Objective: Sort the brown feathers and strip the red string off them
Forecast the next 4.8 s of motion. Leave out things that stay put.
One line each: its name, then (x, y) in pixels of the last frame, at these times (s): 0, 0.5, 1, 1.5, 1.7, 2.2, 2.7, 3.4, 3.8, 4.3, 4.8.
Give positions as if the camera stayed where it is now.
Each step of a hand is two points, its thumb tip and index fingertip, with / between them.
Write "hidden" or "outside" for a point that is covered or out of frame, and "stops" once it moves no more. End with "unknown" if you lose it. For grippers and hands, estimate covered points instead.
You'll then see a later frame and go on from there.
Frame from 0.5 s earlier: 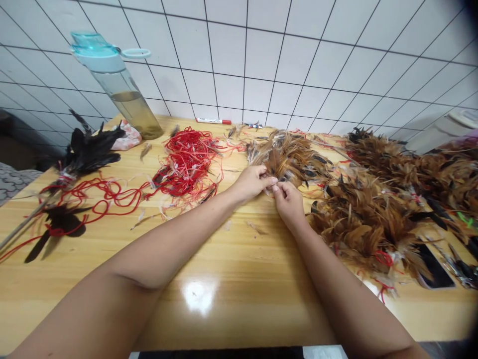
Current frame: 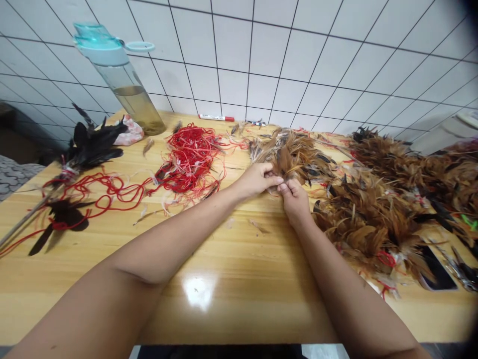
left hand: (283, 181)/(280, 180) (268, 187)/(268, 188) (276, 181)/(274, 183) (268, 171)/(270, 171) (258, 167)/(262, 169) (272, 179)/(271, 181) (273, 179)/(271, 182) (276, 179)/(274, 179) (263, 183)/(269, 185) (268, 180)/(268, 183) (270, 182)/(270, 185)

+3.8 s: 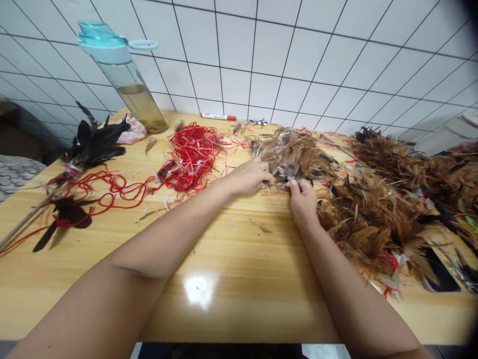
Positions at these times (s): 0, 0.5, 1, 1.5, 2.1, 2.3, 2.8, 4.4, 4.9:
left hand: (265, 183)/(271, 184) (270, 180)/(270, 182) (272, 182)/(272, 185) (277, 179)/(276, 180) (273, 183)/(264, 179) (263, 179)/(262, 182) (277, 176)/(277, 173) (280, 183)/(278, 187) (287, 178)/(280, 177)
right hand: (292, 180)/(287, 187) (289, 182)/(286, 189) (287, 183)/(282, 190) (281, 186)/(280, 193) (291, 180)/(287, 186) (291, 181)/(286, 186) (290, 181)/(285, 187) (297, 179)/(289, 183) (292, 180)/(288, 186)

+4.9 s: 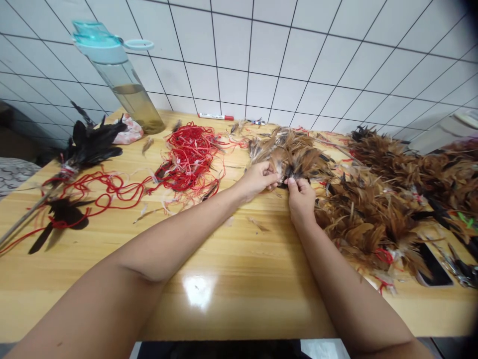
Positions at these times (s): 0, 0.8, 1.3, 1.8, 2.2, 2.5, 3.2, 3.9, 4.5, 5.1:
bunch of brown feathers: (296, 161) (291, 160) (296, 160) (289, 162) (292, 161) (301, 161) (297, 161) (290, 163) (288, 164) (286, 165)
left hand: (284, 177)/(278, 176) (281, 177)/(277, 176) (281, 177)/(277, 180) (281, 177)/(276, 183) (281, 177)/(281, 176) (278, 200)/(283, 199) (276, 166)/(273, 164) (273, 180)/(276, 181) stops
right hand: (290, 179)/(286, 184) (286, 180)/(283, 184) (290, 178)/(286, 181) (281, 182)/(284, 191) (284, 181)/(283, 184) (292, 176)/(290, 180) (289, 178)/(285, 183) (281, 183)/(280, 189) (279, 184)/(285, 194) (276, 186)/(281, 194)

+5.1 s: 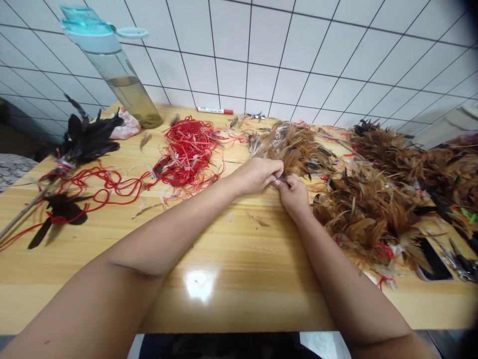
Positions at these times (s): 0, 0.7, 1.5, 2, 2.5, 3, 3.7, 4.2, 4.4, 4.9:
bunch of brown feathers: (287, 160) (289, 158) (284, 163) (285, 161) (286, 161) (287, 161) (287, 160) (288, 159) (288, 159) (297, 154)
left hand: (274, 178)/(278, 179) (281, 177)/(277, 182) (279, 179)/(270, 181) (280, 178)/(270, 181) (282, 179)/(275, 181) (281, 179)/(269, 182) (282, 179)/(270, 183) (284, 178)/(273, 184) (284, 177)/(275, 183) (282, 177)/(281, 169)
right hand: (276, 181)/(281, 189) (280, 180)/(277, 187) (274, 184)/(271, 191) (276, 183)/(274, 191) (278, 183)/(274, 189) (278, 184)/(273, 188) (280, 183)/(275, 188) (283, 183)/(279, 191) (283, 183)/(280, 190) (290, 176)/(287, 185)

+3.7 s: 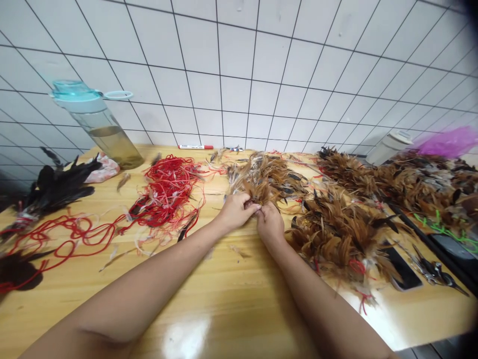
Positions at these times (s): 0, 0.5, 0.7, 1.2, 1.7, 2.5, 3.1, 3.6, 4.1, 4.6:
bunch of brown feathers: (261, 187) (261, 187) (262, 187) (269, 182) (285, 180) (275, 179) (274, 177) (273, 178) stops
left hand: (258, 205)/(248, 211) (260, 205)/(250, 211) (260, 204)/(253, 209) (257, 204)/(256, 196) unknown
right hand: (258, 209)/(254, 214) (260, 209)/(258, 217) (260, 209)/(258, 216) (266, 202)/(264, 211) (278, 196)/(274, 203) (274, 195)/(273, 204) (272, 195)/(270, 204) (270, 195)/(269, 205) (267, 197)/(266, 207) (267, 197)/(265, 206)

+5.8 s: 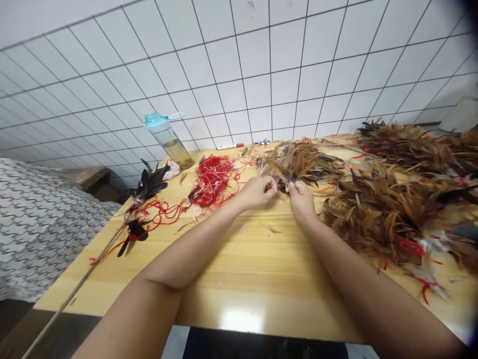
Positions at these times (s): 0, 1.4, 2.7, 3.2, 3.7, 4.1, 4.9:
bunch of brown feathers: (294, 166) (299, 164) (252, 201) (285, 168) (279, 181) (272, 175) (276, 182)
piece of red string: (279, 183) (285, 188) (265, 193) (278, 191) (272, 192) (275, 197) (273, 201)
left hand: (274, 192)/(275, 193) (275, 199)/(274, 204) (261, 181)/(262, 184) (273, 197)/(273, 202) (268, 188)/(268, 194) (270, 190)/(270, 196) (271, 192)/(269, 198)
right hand: (289, 183)/(287, 192) (299, 181)/(300, 189) (274, 205)/(265, 207) (288, 184)/(287, 194) (278, 201)/(273, 202) (273, 189)/(276, 200) (277, 202)/(272, 207)

